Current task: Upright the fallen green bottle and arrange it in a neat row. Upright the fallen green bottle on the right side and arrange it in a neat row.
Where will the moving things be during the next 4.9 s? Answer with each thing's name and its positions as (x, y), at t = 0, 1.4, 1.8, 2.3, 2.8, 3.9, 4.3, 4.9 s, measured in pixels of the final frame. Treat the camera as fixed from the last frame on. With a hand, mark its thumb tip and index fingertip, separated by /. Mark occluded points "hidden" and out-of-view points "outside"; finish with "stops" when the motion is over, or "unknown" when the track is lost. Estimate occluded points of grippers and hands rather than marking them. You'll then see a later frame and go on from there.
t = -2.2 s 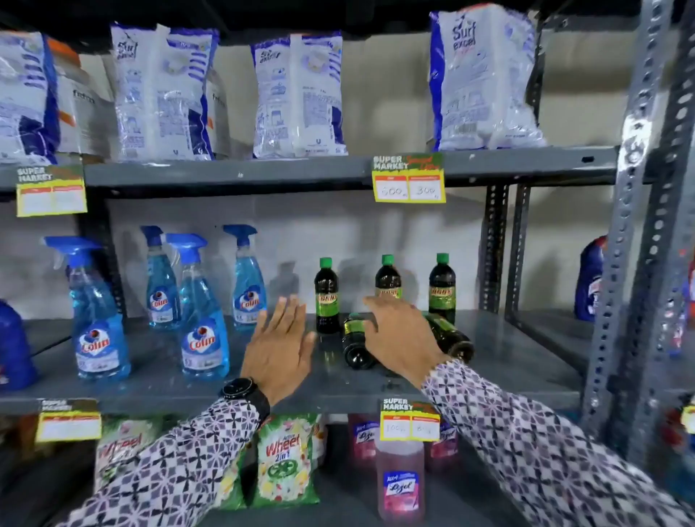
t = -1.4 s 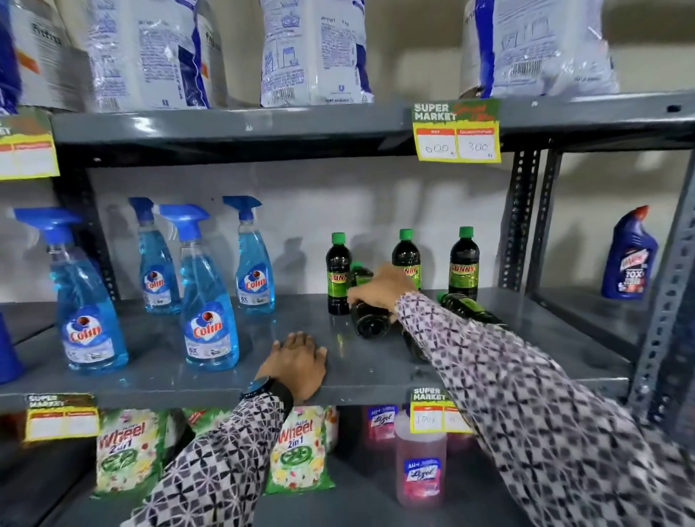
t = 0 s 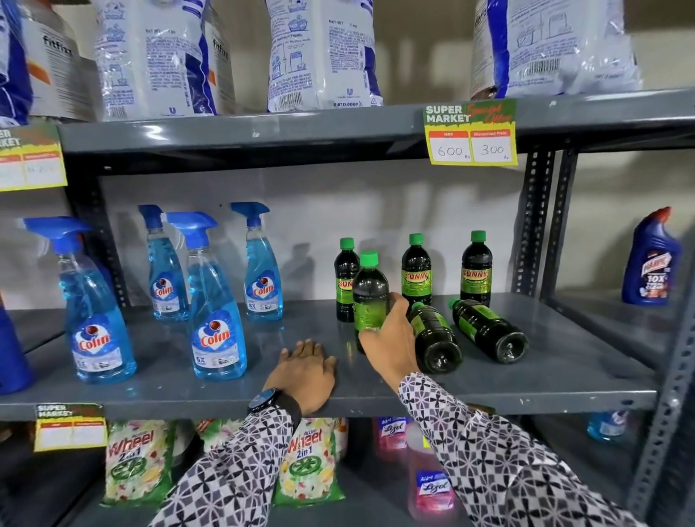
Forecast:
dark Sunny bottle with green cap: (370, 304) (367, 306) (365, 328) stops
dark Sunny bottle with green cap: (433, 337) (433, 337) (433, 337) (433, 337) (436, 340) (425, 307) (421, 307) (419, 306)
right hand: (360, 332)/(388, 298) (352, 336)/(375, 307) (355, 367)/(370, 329) (352, 371)/(369, 324) (411, 325)/(434, 321) (414, 327)/(435, 291) (402, 333)/(430, 292) (400, 340)/(428, 297)

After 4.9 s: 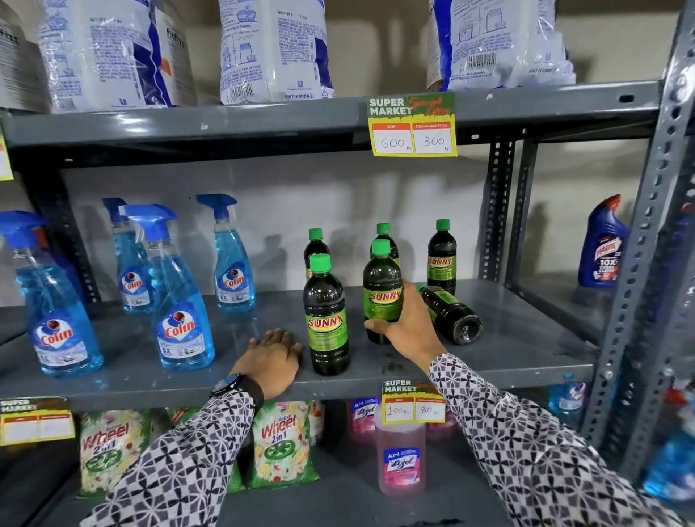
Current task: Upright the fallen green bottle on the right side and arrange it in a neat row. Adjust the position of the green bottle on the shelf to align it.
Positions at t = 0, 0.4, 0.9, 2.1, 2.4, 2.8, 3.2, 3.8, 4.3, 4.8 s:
dark Sunny bottle with green cap: (382, 293) (384, 305) (389, 314) stops
dark Sunny bottle with green cap: (450, 314) (450, 314) (450, 314) (441, 287) (439, 287) (439, 287) (439, 287) (456, 307) stops
left hand: (296, 346)/(290, 333) (296, 346)/(289, 334) (296, 347)/(290, 335) (296, 349)/(291, 338) (295, 350)/(291, 341) (294, 349)/(290, 341) (295, 346)/(291, 337) (297, 346)/(290, 334) (289, 340)/(288, 317) (319, 347)/(310, 310)
right hand: (363, 326)/(391, 285) (376, 346)/(386, 309) (386, 344)/(393, 311) (422, 306)/(455, 289) (437, 309)/(450, 280) (420, 319)/(440, 283) (422, 321)/(446, 287) (439, 351)/(461, 311) (452, 340)/(463, 325) (338, 369)/(340, 323)

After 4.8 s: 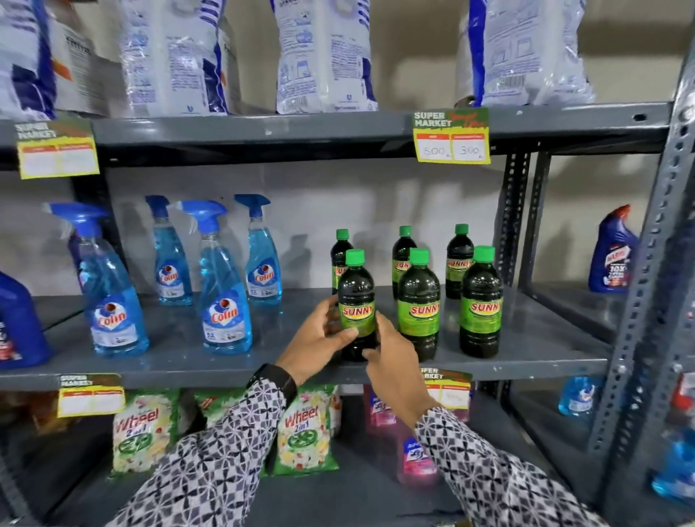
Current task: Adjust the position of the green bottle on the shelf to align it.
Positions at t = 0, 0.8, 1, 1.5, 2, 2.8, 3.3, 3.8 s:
dark Sunny bottle with green cap: (356, 306) (338, 308) stops
dark Sunny bottle with green cap: (418, 306) (418, 306) (418, 306) (418, 306) (418, 306) (418, 306) (418, 306) (436, 307)
dark Sunny bottle with green cap: (481, 304) (481, 304) (481, 304) (481, 304) (503, 300) (519, 304) stops
left hand: (354, 335)/(345, 301) (330, 349)/(327, 307) (333, 348)/(326, 308) (475, 350)/(464, 323) (493, 322)/(473, 295) (510, 336)/(499, 304) (414, 331)/(396, 302) (429, 345)/(414, 310)
right hand: (370, 356)/(371, 315) (343, 358)/(352, 323) (345, 362)/(355, 318) (498, 344)/(515, 308) (510, 341)/(511, 303) (543, 339)/(551, 308) (428, 344)/(433, 300) (448, 345)/(448, 307)

